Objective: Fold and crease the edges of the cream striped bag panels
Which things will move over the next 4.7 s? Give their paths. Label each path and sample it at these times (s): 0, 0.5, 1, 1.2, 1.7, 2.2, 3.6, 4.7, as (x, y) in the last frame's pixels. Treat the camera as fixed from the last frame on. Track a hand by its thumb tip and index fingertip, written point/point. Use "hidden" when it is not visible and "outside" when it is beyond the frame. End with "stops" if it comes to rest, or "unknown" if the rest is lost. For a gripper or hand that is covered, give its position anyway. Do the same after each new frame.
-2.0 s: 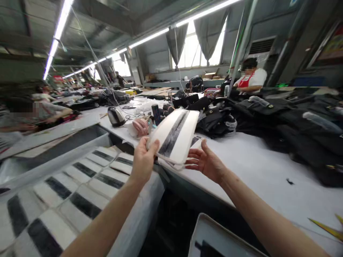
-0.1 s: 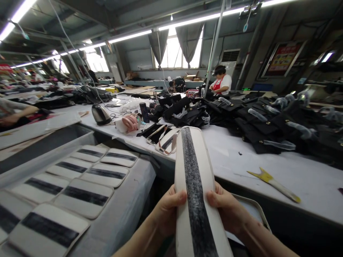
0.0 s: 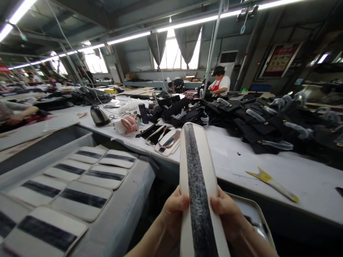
cream bag panel with black stripe: (199, 200) (221, 196) (237, 207) (238, 198) (253, 181) (265, 166) (234, 199) (222, 213)
cream rimmed outer bag shell: (247, 218) (247, 218) (247, 218) (247, 218) (247, 218) (247, 218) (211, 216) (214, 211)
strip of tape backing paper: (167, 141) (167, 141) (167, 141) (167, 141) (192, 144) (133, 144) (109, 158) (109, 158)
left hand: (189, 197)/(210, 192) (212, 204)/(217, 192) (240, 238)/(247, 219) (233, 253)/(251, 230) (187, 148)/(187, 144) (146, 145)/(145, 140) (181, 196)/(186, 200) (182, 192)/(187, 196)
right hand: (211, 200)/(187, 190) (249, 180)/(214, 174) (247, 205)/(227, 196) (254, 213)/(228, 199) unknown

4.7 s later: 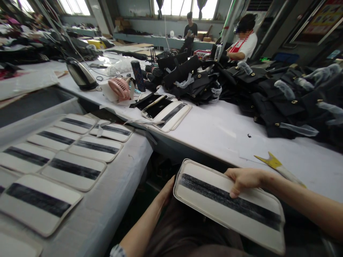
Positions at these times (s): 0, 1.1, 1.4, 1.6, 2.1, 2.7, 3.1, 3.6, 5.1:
cream bag panel with black stripe: (228, 202) (222, 195) (222, 196) (223, 195) (226, 194) (228, 194) (228, 195) (229, 195) (231, 198)
cream rimmed outer bag shell: (222, 205) (222, 196) (222, 196) (223, 195) (231, 190) (236, 190) (236, 192) (237, 191) (242, 197)
left hand: (182, 173)/(187, 177) (179, 173)/(186, 173) (177, 171)/(189, 174) (176, 171)/(188, 176) (180, 176)/(179, 177) (182, 172)/(181, 176) (180, 176)/(179, 175) (180, 176)/(181, 177) (179, 179)/(180, 184)
right hand: (235, 199)/(223, 195) (191, 196)/(184, 175) (188, 194)/(182, 174) (188, 196)/(181, 176) (189, 197)/(184, 176) (190, 196)/(184, 175) (190, 196)/(185, 175) (189, 196)/(185, 175) (191, 196)/(186, 180)

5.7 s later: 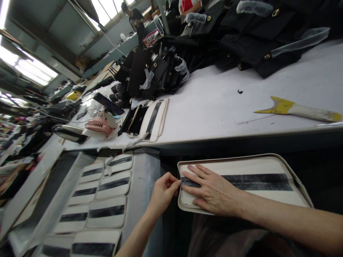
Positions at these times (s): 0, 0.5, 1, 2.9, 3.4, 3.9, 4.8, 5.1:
cream bag panel with black stripe: (238, 183) (237, 182) (229, 182) (233, 182) (232, 179) (227, 180) (221, 175) (221, 175)
cream rimmed outer bag shell: (240, 186) (239, 184) (233, 184) hidden hidden (225, 182) (221, 177) (221, 177)
left hand: (181, 181)/(177, 185) (183, 178)/(176, 180) (180, 179)/(176, 182) (277, 209)/(309, 195) (300, 217)/(309, 194) (301, 216)/(309, 193) (291, 212)/(297, 181) (287, 209)/(297, 182)

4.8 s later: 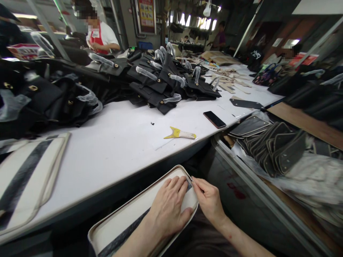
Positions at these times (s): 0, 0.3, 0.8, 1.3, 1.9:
cream bag panel with black stripe: (147, 213) (147, 213) (146, 216) (145, 221) (147, 221)
cream rimmed outer bag shell: (147, 215) (147, 215) (146, 218) (146, 225) (149, 224)
right hand: (195, 183)/(189, 178) (194, 185)/(187, 178) (190, 190)/(187, 183) (190, 196)/(187, 193) (186, 185)/(193, 181)

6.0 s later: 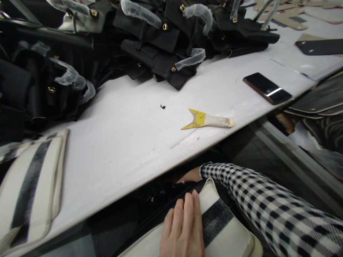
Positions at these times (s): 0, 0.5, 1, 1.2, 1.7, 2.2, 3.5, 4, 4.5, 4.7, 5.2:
cream bag panel with black stripe: (188, 236) outside outside outside outside outside outside outside outside outside outside
left hand: (191, 221)/(200, 196) (192, 228)/(197, 196) (168, 248)/(175, 227) outside/(132, 248) outside/(132, 256) outside unknown

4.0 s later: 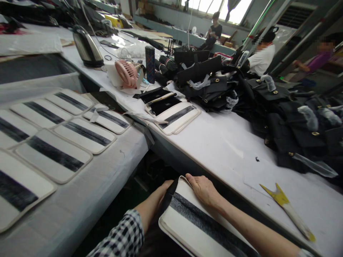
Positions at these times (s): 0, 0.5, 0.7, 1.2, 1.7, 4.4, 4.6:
cream bag panel with black stripe: (206, 225) (206, 223) (208, 225) (214, 230) (217, 230) (224, 241) (214, 231)
right hand: (187, 174)/(187, 190) (184, 176)/(179, 184) (184, 178)/(177, 175) (199, 191)/(191, 180) (250, 225)/(234, 209) unknown

